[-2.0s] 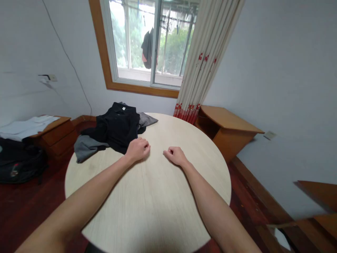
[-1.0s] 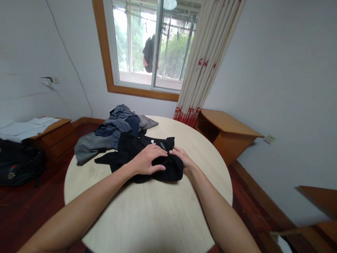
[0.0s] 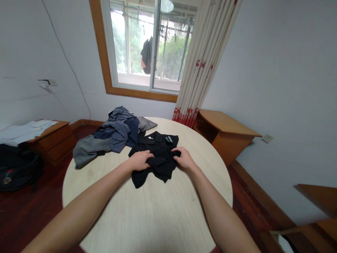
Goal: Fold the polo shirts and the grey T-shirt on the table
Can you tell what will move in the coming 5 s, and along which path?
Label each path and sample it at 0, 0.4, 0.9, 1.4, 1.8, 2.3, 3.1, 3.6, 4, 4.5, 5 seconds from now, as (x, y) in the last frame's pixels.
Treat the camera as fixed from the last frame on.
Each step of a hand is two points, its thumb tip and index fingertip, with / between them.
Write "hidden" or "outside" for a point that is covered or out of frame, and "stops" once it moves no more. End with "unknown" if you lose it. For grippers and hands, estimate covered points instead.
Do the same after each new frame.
black polo shirt with striped sleeve: (157, 157) (158, 150) (158, 156) (157, 151) (155, 150) (156, 151) (156, 152) (157, 149) (159, 183) (158, 188) (158, 186)
left hand: (150, 165)/(154, 160) (142, 140)/(143, 141) (139, 157)/(155, 148) (143, 152)/(143, 150) (131, 149)/(138, 142) (140, 155)/(139, 154) (138, 167)/(150, 164) (132, 138)/(131, 137) (84, 133)/(102, 131) (143, 153)/(145, 144) (131, 145)/(132, 145)
right hand: (175, 157)/(171, 151) (186, 143)/(188, 138) (177, 160)/(167, 149) (183, 146)/(181, 146) (180, 153)/(180, 143) (178, 153)/(176, 155) (177, 159)/(174, 159) (189, 144)/(192, 143) (219, 141)/(204, 141) (178, 154)/(175, 149) (194, 139)/(193, 138)

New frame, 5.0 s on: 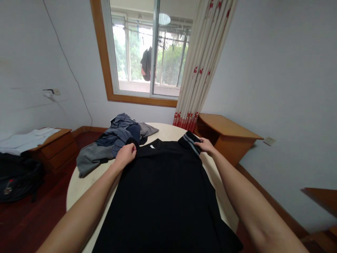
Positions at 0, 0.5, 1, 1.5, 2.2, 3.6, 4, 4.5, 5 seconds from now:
black polo shirt with striped sleeve: (162, 193) (162, 193) (156, 182) (155, 177) (160, 184) (161, 182) (159, 179) stops
left hand: (134, 151)/(135, 152) (145, 158)/(142, 151) (124, 139)/(122, 142) (126, 145)/(123, 139) (139, 145)/(132, 148) (158, 148)/(155, 141) (157, 149)/(154, 138) (152, 141)/(148, 139) unknown
right hand: (196, 144)/(195, 143) (174, 149)/(173, 146) (164, 145)/(169, 140) (166, 139)/(174, 137) (181, 147)/(181, 144) (179, 154)/(181, 149) (176, 155)/(182, 148) stops

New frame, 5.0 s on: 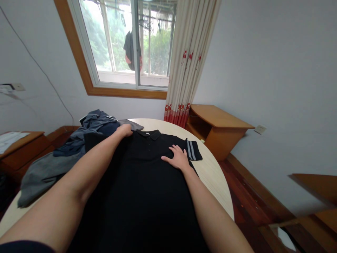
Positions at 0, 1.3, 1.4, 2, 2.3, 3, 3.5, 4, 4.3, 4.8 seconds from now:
black polo shirt with striped sleeve: (145, 188) (146, 201) (148, 202) (149, 186) (150, 182) (149, 191) (148, 193) (148, 191) (148, 191) (147, 194)
right hand: (161, 157)/(168, 148) (168, 156)/(175, 149) (161, 152)/(167, 146) (160, 140)/(166, 136) (155, 138)/(160, 134) (171, 140)/(177, 136) (166, 141)/(173, 137) (161, 142)/(167, 138) (151, 146)/(156, 141) (163, 147)/(170, 142)

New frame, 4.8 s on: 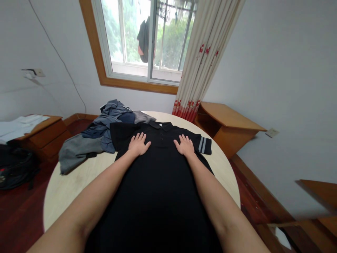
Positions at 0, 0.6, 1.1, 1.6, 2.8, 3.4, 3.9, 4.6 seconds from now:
black polo shirt with striped sleeve: (160, 179) (160, 182) (159, 183) (157, 185) (157, 189) stops
left hand: (150, 141)/(145, 135) (157, 148)/(153, 140) (146, 146)/(145, 141) (154, 153)/(152, 145) (160, 160)/(161, 151) (159, 161)/(161, 151) unknown
right hand: (176, 140)/(181, 136) (170, 146)/(175, 140) (178, 146)/(181, 142) (171, 150)/(173, 143) (163, 156)/(162, 147) (163, 156)/(162, 147) (163, 156)/(162, 147) (168, 153)/(168, 145)

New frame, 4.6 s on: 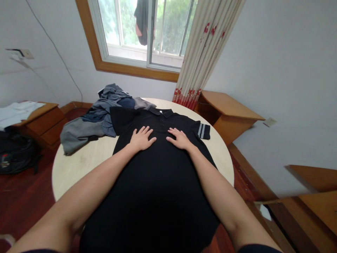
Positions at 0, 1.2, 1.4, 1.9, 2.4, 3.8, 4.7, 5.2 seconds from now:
left hand: (156, 138)/(154, 131) (153, 136)/(149, 128) (153, 133)/(153, 127) (155, 137)/(156, 133) (160, 141)/(156, 131) (158, 141)/(159, 136) (127, 119)/(123, 113) (124, 109)/(120, 112)
right hand: (168, 138)/(168, 131) (190, 132)/(196, 132) (181, 132)/(183, 125) (169, 139)/(169, 132) (169, 139)/(169, 132) (165, 141)/(163, 134) (170, 137)/(171, 131) (171, 137)/(171, 131)

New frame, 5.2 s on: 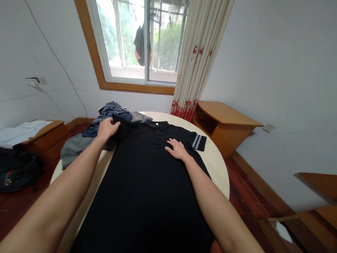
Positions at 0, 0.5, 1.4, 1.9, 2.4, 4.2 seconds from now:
black polo shirt with striped sleeve: (150, 179) (151, 177) (157, 177) (158, 175) (157, 176) (162, 176)
left hand: (120, 124)/(117, 126) (140, 138)/(139, 135) (144, 133)/(143, 129) (149, 136)/(146, 131) (146, 143)/(142, 137) unknown
right hand: (165, 148)/(166, 142) (165, 148)/(166, 142) (173, 151)/(173, 145) (172, 148)/(173, 142) (172, 148)/(173, 142) (199, 139)/(205, 138)

